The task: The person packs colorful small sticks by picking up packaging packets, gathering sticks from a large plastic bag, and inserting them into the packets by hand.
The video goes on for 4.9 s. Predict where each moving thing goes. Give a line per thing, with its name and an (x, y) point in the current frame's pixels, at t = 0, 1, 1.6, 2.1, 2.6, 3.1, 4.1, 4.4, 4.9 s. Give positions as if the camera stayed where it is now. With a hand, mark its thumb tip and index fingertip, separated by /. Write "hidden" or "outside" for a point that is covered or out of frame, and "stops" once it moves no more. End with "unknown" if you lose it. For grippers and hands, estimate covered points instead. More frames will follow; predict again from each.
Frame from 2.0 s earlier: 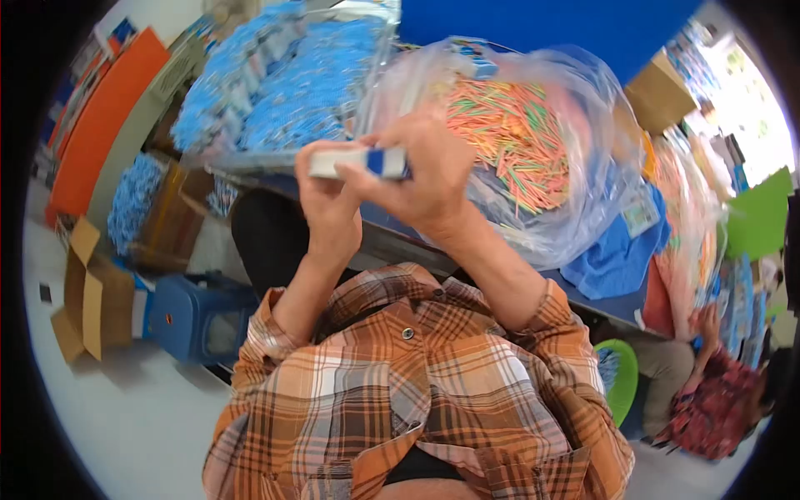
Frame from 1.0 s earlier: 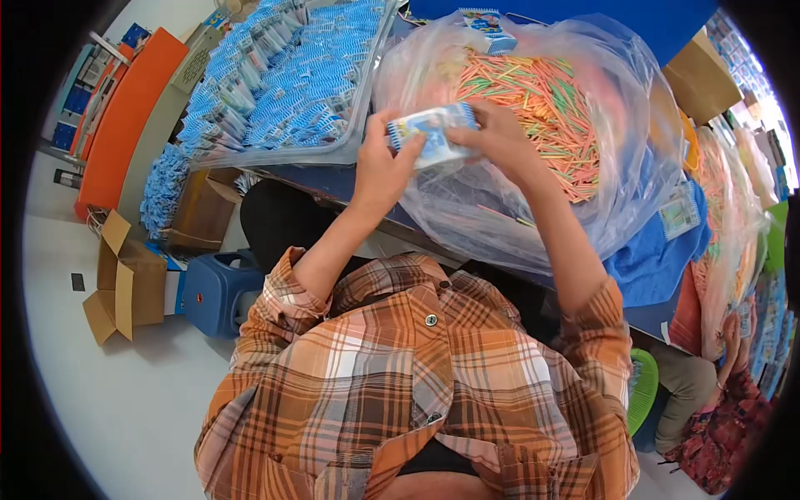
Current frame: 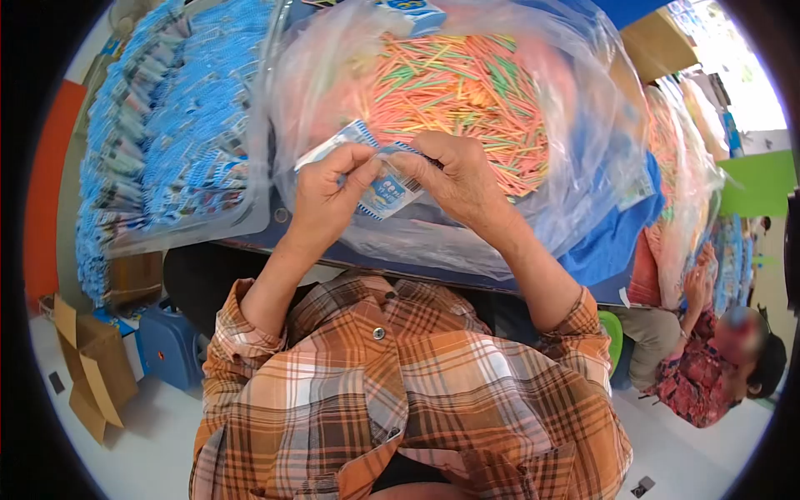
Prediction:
blue and white packet: (390, 182) (410, 186) (431, 194) (425, 194) (509, 182) (503, 197) (451, 198) (453, 209) (470, 213)
left hand: (378, 166)/(380, 162) (399, 182)/(408, 174) (412, 196)/(405, 193) (405, 197)/(398, 194) (496, 192)/(507, 184) (493, 191)/(500, 182) (441, 191)/(445, 179) (443, 203)/(445, 195) (460, 207)/(469, 197)
right hand: (398, 172)/(418, 163) (487, 174)/(496, 171) (506, 162)/(518, 176) (483, 188)/(498, 185) (497, 152)/(498, 160) (511, 162)/(494, 143) (500, 192)/(503, 185) (501, 187)/(506, 183) (485, 157)/(487, 159)

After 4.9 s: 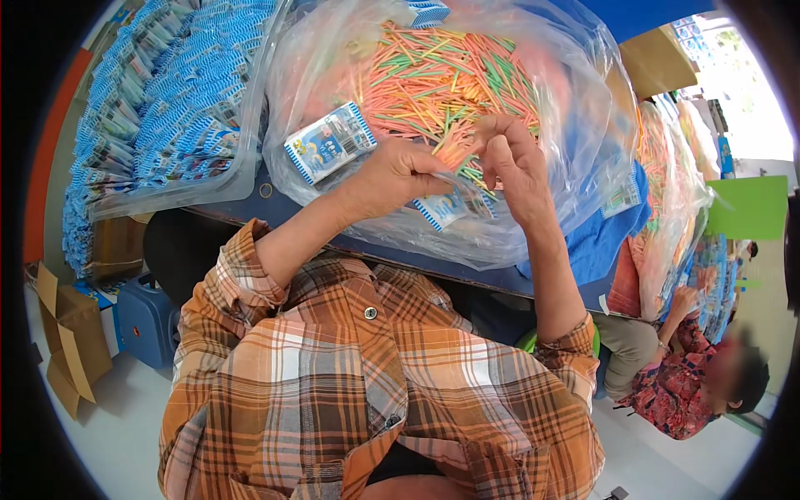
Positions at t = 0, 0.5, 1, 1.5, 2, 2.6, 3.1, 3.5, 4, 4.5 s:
blue and white packet: (452, 200) (413, 176) (404, 124) (419, 112) (437, 158) (424, 151) (449, 163) (442, 168) (449, 162) (405, 108)
bunch of colorful sticks: (485, 162) (472, 172) (454, 194) (479, 181) (509, 167) (478, 173) (499, 165) (475, 153) (452, 160) (397, 118)
left hand: (443, 193)/(453, 184) (403, 178)/(413, 173) (404, 127)/(412, 122) (415, 110)/(423, 107) (418, 155)/(422, 153) (412, 142)/(418, 147) (434, 161)/(440, 152) (438, 174)/(436, 172) (443, 158)/(446, 161) (391, 104)/(405, 109)
right hand: (471, 143)/(473, 147) (473, 134)/(478, 148) (450, 157)/(461, 169) (433, 179)/(456, 188) (503, 119)/(507, 137) (472, 152)/(487, 165) (478, 111)/(489, 138) (462, 105)/(481, 131) (444, 108)/(467, 116) (416, 177)/(418, 174)

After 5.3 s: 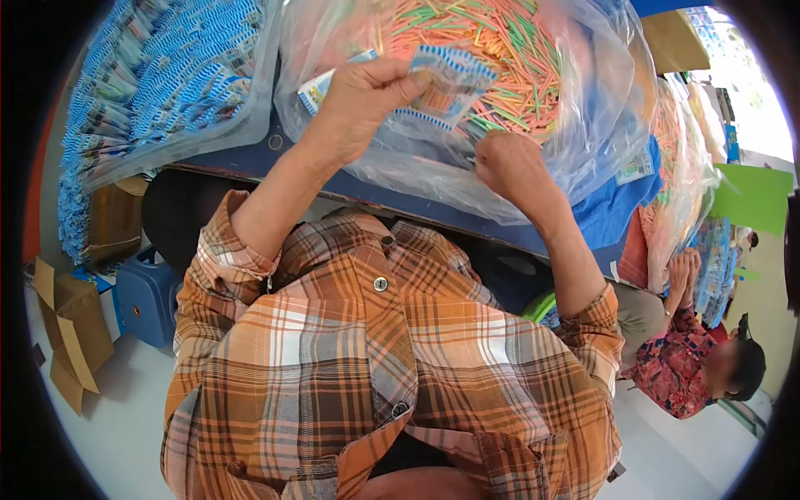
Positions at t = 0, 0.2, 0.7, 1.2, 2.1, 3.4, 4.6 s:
blue and white packet: (445, 86) (450, 104) (468, 115) (496, 128) hidden hidden hidden
bunch of colorful sticks: (436, 95) (441, 112) (458, 123) (492, 139) hidden hidden hidden
left hand: (429, 81)/(439, 90) (436, 97)/(446, 104) (456, 113)/(463, 110) (489, 119)/(493, 127) (361, 101)/(357, 49) (435, 115)/(439, 77) (486, 46)/(502, 62)
right hand: (483, 157)/(490, 155) (526, 117)/(530, 122) (507, 91)/(513, 85) (518, 130)/(522, 112) (522, 129)/(529, 112) (524, 95)/(531, 88) (536, 78)/(560, 51)

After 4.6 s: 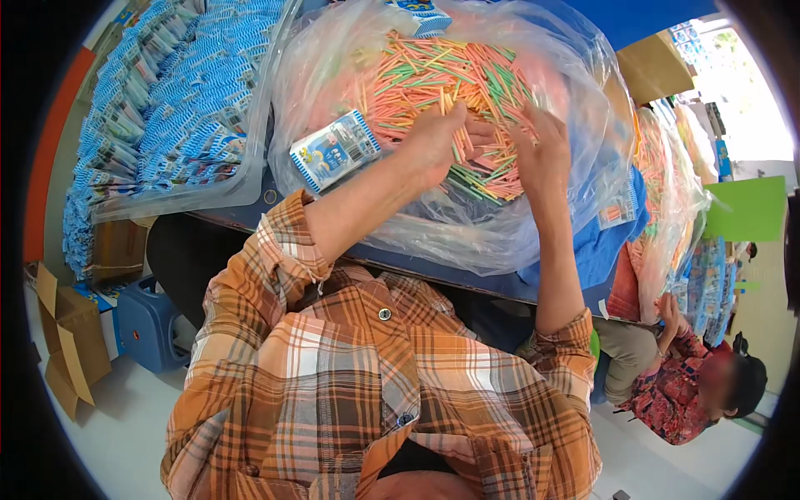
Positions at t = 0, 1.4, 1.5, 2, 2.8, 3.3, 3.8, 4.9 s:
blue and white packet: hidden hidden hidden (335, 138) (410, 158) (425, 154) (430, 175) (557, 201)
bunch of colorful sticks: (460, 135) (458, 191) (445, 201) (444, 201) (443, 201) (455, 180) (468, 157) (557, 208)
left hand: (465, 103)/(481, 118) (394, 174)/(396, 140) (352, 159)/(348, 121) (336, 129)/(326, 108) (406, 160)/(415, 150) (407, 156)/(408, 144) (425, 175)/(424, 169) (499, 189)/(500, 189)
right hand: (513, 130)/(535, 102) (458, 162)/(475, 175) (443, 180)/(460, 189) (441, 178)/(463, 186) (429, 165)/(459, 178) (450, 168)/(469, 178) (457, 116)/(472, 142) (575, 215)/(592, 195)

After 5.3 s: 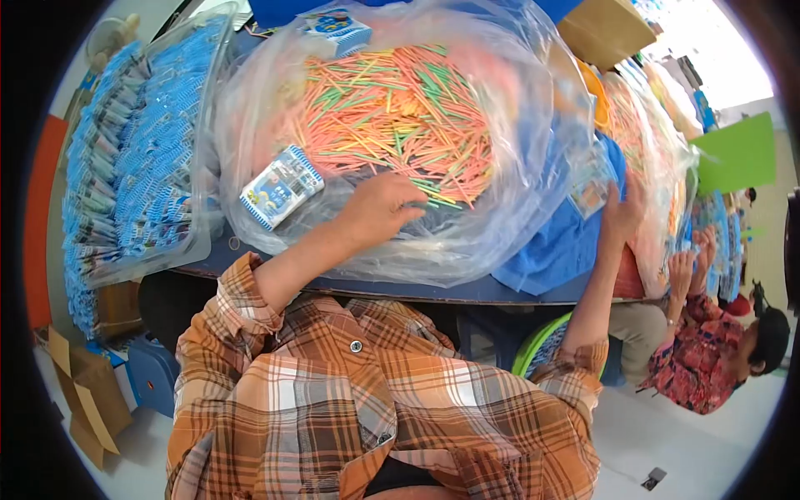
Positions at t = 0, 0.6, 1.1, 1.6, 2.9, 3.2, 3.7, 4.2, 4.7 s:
bunch of pink sticks: hidden hidden hidden hidden (377, 156) (354, 175) (339, 190) (331, 168) (352, 168)
large clear plastic bag of sticks: (394, 135) (410, 129) (406, 120) (404, 122) (390, 127) stops
left hand: (418, 213)/(422, 200) (421, 222)/(424, 208) (442, 226)/(450, 214) (424, 216)/(432, 201) (389, 127)/(413, 138) (374, 146)/(391, 150) (369, 177)/(387, 181) (354, 154)/(370, 173) (363, 145)/(388, 153)
right hand: (618, 181)/(623, 173) (526, 79)/(531, 64) (477, 56)/(482, 45) (480, 42)/(480, 37) (394, 154)/(403, 151) (364, 210)/(336, 129) (351, 233)/(331, 180) (445, 124)/(458, 125) (378, 192)/(386, 168)

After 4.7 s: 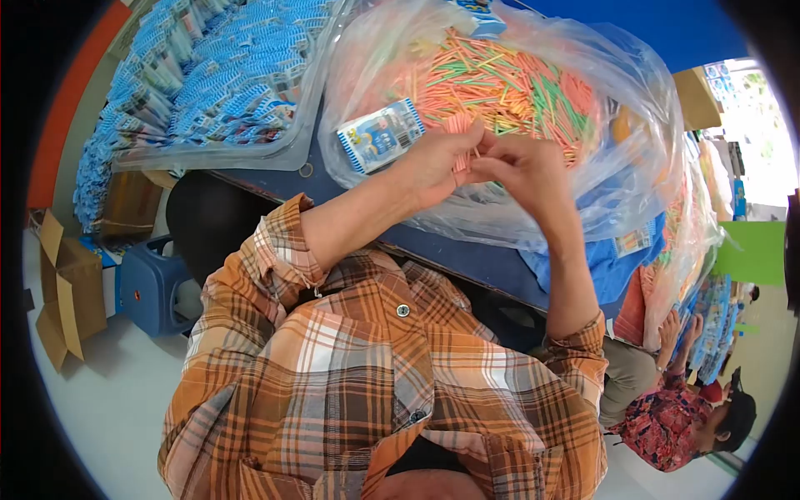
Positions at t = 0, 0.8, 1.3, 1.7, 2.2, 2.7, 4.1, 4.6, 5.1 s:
blue and white packet: hidden hidden hidden (391, 124) (430, 138) (447, 125) (536, 181) (590, 222) hidden
bunch of pink sticks: (460, 140) (471, 160) (456, 196) (453, 198) (466, 196) (482, 195) (526, 189) (584, 228) hidden
left hand: (481, 123)/(496, 139) (480, 200)/(482, 171) (390, 135)/(388, 94) (380, 116)/(372, 106) (413, 127)/(415, 125) (437, 120)/(439, 126) (525, 174)/(520, 189) (550, 211)/(550, 212) (502, 203)/(506, 196)
right hand: (479, 171)/(489, 152) (439, 147)/(455, 152) (451, 162)/(470, 174) (447, 168)/(464, 178) (445, 160)/(455, 164) (476, 160)/(496, 176) (570, 163)/(567, 159) (610, 236)/(623, 222) (658, 198)/(659, 193)

